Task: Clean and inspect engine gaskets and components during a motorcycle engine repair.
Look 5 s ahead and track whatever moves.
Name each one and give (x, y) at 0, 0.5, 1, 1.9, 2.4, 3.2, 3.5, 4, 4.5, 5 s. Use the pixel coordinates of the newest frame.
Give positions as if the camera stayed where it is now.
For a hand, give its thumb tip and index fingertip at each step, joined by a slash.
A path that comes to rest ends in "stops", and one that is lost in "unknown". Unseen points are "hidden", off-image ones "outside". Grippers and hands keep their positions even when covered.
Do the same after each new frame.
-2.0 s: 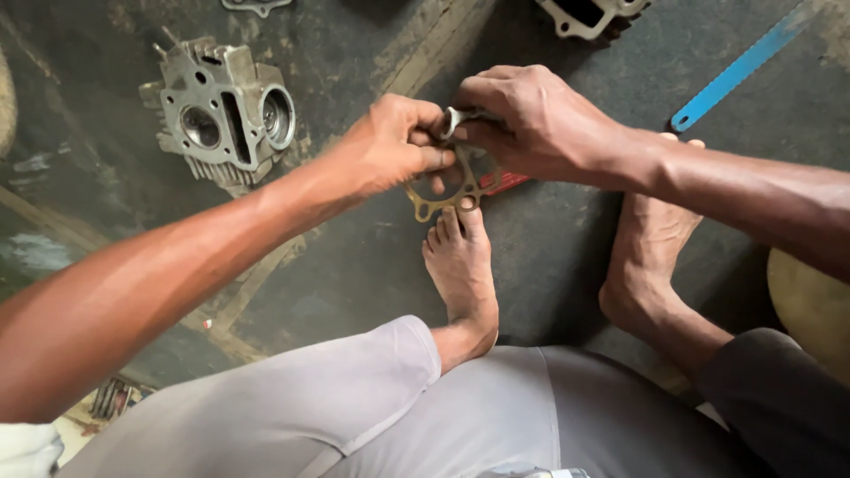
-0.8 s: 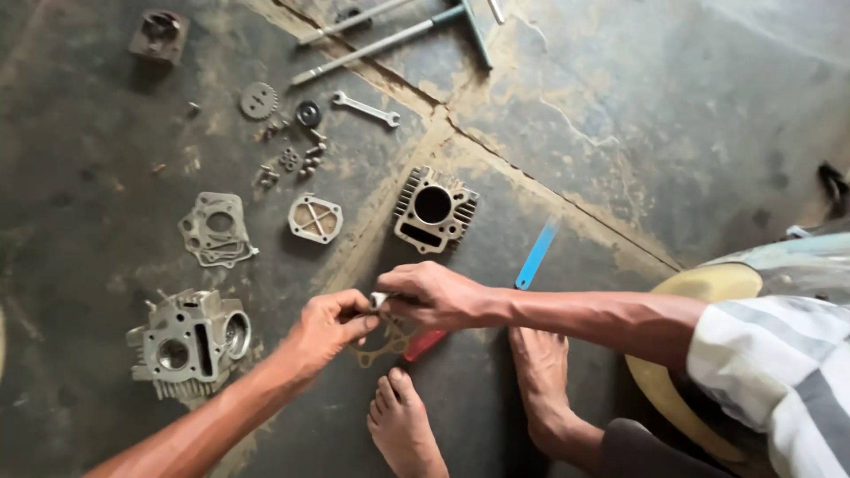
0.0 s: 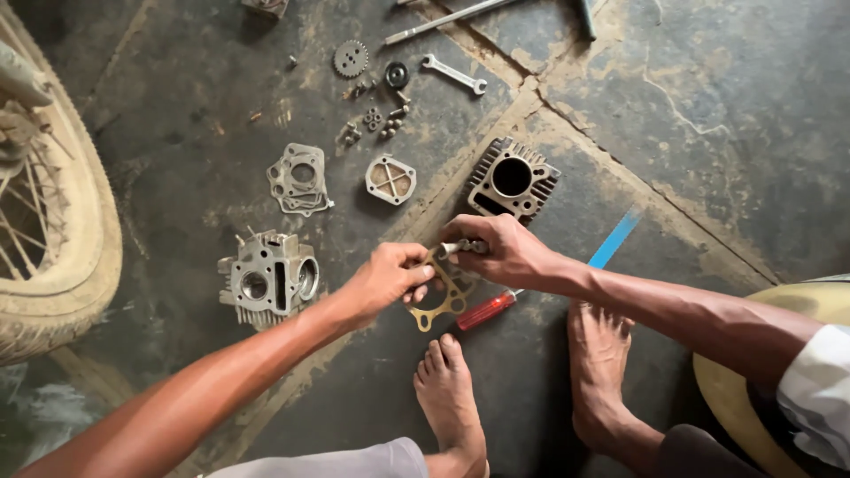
tan cylinder base gasket: (441, 291) (442, 296) (433, 289) (437, 307) (429, 282) (418, 272) (408, 256) (412, 255) (403, 249) (388, 212)
grey-white cleaning rag: (460, 250) (452, 224) (462, 252) (460, 241) (473, 255) (448, 231) (453, 231) (452, 217) (448, 224) (454, 235)
left hand: (431, 268)/(437, 275) (438, 281)/(442, 288) (431, 270)/(436, 277) (435, 288)/(439, 295) (424, 271)/(428, 274) (423, 242)/(430, 250) (409, 222)/(419, 233) (412, 222)/(419, 232) (404, 212)/(413, 221) (368, 180)/(383, 192)
right hand: (452, 258)/(443, 234) (447, 237)/(441, 223) (461, 265)/(451, 245) (456, 253)/(453, 239) (462, 268)/(466, 258) (436, 243)/(447, 228) (443, 244)/(449, 229) (438, 211)/(448, 203) (426, 224)/(434, 213) (443, 220)/(444, 222)

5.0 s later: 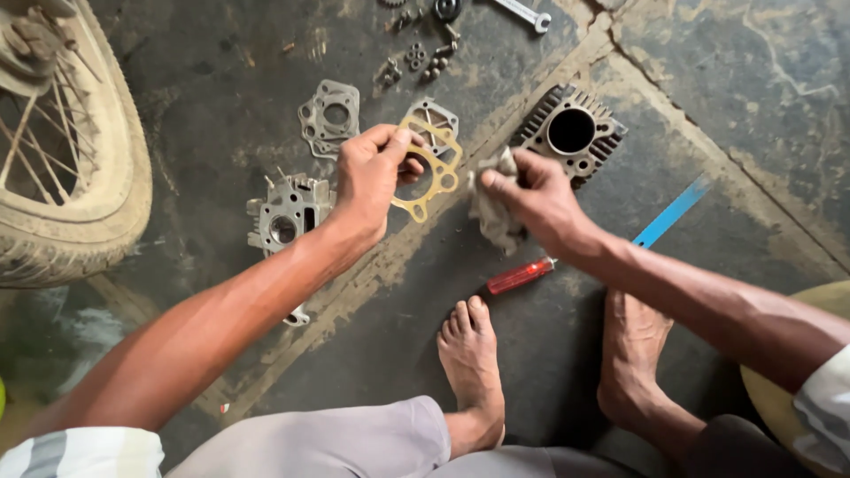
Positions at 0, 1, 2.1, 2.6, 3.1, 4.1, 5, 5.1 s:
tan cylinder base gasket: (424, 169) (408, 168) (430, 124) (412, 148) (402, 131) (426, 153) (397, 149) (409, 144)
grey-white cleaning rag: (494, 199) (447, 223) (469, 163) (450, 181) (448, 176) (450, 187) (442, 174) (431, 166)
left hand: (403, 131)/(419, 147) (388, 136)/(405, 149) (398, 124)/(423, 133) (374, 122)/(403, 129) (358, 119)/(377, 119) (403, 132)/(402, 151) (394, 153)/(409, 161) (410, 165)/(421, 162)
right hand: (483, 182)/(484, 184) (432, 207)/(433, 205) (419, 177)/(412, 149) (429, 228)/(409, 207) (468, 159)/(470, 174) (454, 153)/(457, 149) (442, 139)/(448, 130) (417, 163)/(422, 145)

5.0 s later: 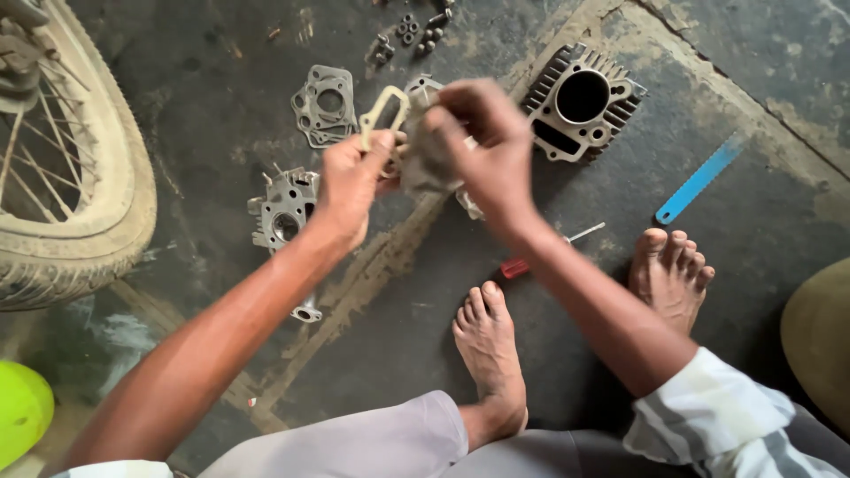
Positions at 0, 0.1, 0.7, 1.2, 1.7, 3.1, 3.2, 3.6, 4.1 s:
tan cylinder base gasket: (386, 127) (399, 121) (396, 120) (412, 138) (431, 143) (434, 137) (418, 129) (409, 118) (419, 112)
grey-white cleaning rag: (433, 157) (422, 147) (422, 151) (464, 167) (437, 202) (442, 175) (438, 181) (444, 137) (408, 144)
left hand: (383, 132)/(401, 140) (401, 145)/(414, 140) (400, 145)/(414, 148) (398, 147)/(410, 152) (416, 156)/(402, 173) (421, 160)/(410, 168) (401, 146)/(396, 155) (400, 150)/(402, 142) (387, 157)/(396, 143)
right hand: (430, 118)/(437, 106) (406, 145)/(409, 125) (409, 141)/(410, 127) (465, 121)/(465, 117) (428, 165)/(446, 154) (482, 143)/(486, 147) (474, 150)/(472, 150) (463, 102)/(481, 75) (403, 144)/(408, 133)

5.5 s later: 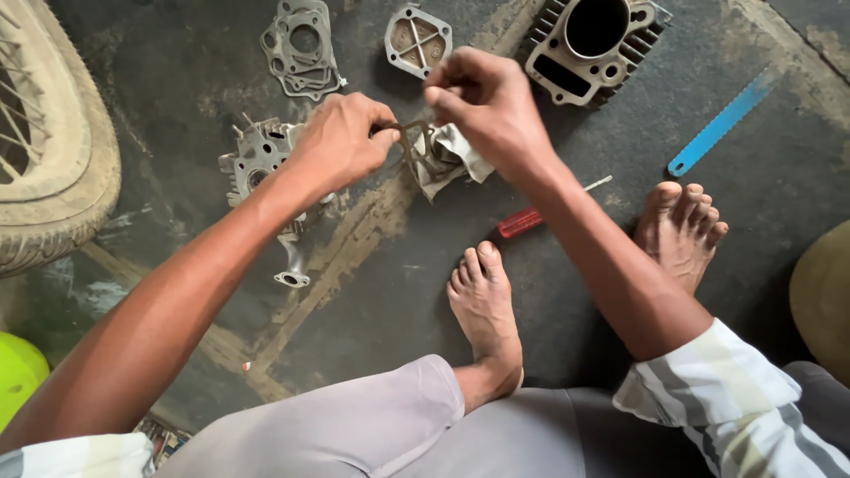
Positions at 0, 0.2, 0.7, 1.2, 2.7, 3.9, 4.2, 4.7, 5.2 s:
tan cylinder base gasket: (425, 143) (418, 143) (404, 135) (404, 143) (406, 140) (429, 140) (423, 156) stops
grey-white cleaning rag: (449, 153) (449, 153) (450, 133) (442, 101) (432, 125) (464, 117) (443, 132) stops
left hand: (397, 135)/(394, 122) (394, 138)/(391, 128) (386, 129)/(382, 121) (388, 132)/(384, 124) (390, 126)/(400, 113) (417, 119)/(417, 114) (420, 131)/(414, 120) (411, 126)/(415, 117) (410, 117)/(412, 112)
right hand: (429, 96)/(432, 89) (454, 110)/(461, 90) (462, 161)/(471, 131) (455, 95)/(464, 92) (424, 132)/(405, 79) (494, 73)/(494, 61) (431, 143)/(431, 95) (427, 116)/(431, 108) (445, 92)/(443, 88)

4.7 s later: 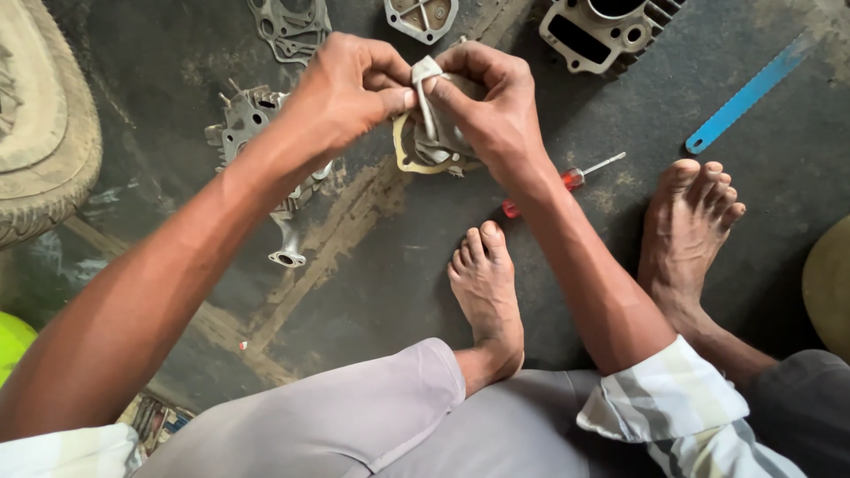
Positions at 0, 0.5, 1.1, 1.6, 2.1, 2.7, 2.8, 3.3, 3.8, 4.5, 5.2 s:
tan cylinder base gasket: (425, 133) (421, 127) (415, 125) (432, 138) (435, 135) (412, 125) (413, 117) (421, 143) (407, 105) (406, 99) (407, 113)
grey-white cleaning rag: (438, 109) (444, 106) (452, 110) (439, 121) (474, 79) (448, 93) (451, 90) (442, 97) (472, 97) (453, 96) (452, 100)
left hand: (411, 98)/(415, 88) (410, 87)/(413, 82) (398, 95)/(404, 90) (415, 102)/(414, 90) (410, 114)/(412, 102) (419, 84)/(413, 95) (418, 79)/(412, 90) (425, 78)/(418, 97) (372, 46)/(370, 77) (386, 38)/(382, 68) (395, 52)/(385, 76)
right hand: (428, 86)/(433, 78) (449, 59)/(446, 55) (451, 80)/(449, 50) (427, 89)/(426, 84) (492, 33)/(486, 30) (439, 65)/(447, 54) (450, 47)/(459, 39) (439, 62)/(449, 61) (471, 69)/(479, 58) (453, 52)/(455, 45) (442, 68)/(442, 55)

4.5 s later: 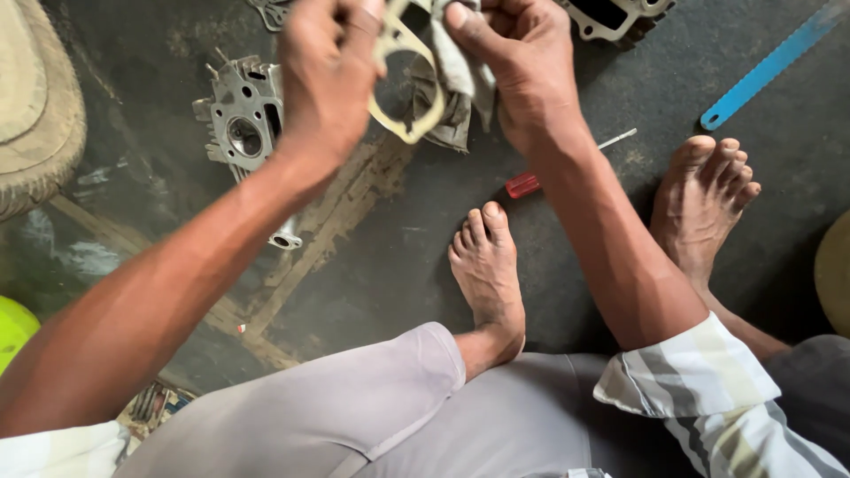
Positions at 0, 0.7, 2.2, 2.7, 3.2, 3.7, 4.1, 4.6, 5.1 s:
tan cylinder base gasket: (405, 72) (406, 86) (425, 94) (437, 108) (438, 102) (440, 103) (440, 105) (439, 104) (432, 96)
grey-white cleaning rag: (456, 69) (455, 73) (468, 77) (470, 82) (483, 96) (481, 103) (481, 104) (483, 102) (480, 85)
left hand: (384, 2)/(379, 36) (394, 18)/(382, 46) (399, 30)/(385, 48) (417, 46)/(397, 66) (418, 39)/(403, 57) (430, 47)/(408, 65) (429, 49)/(410, 67) (429, 47)/(410, 65) (405, 41)/(396, 54)
right hand: (456, 20)/(458, 12) (445, 37)/(444, 23) (465, 27)/(456, 19) (445, 33)/(456, 47) (472, 58)/(461, 42) (469, 56)/(463, 45) (470, 54)/(465, 46) (472, 58)/(463, 45) (492, 61)/(477, 32)

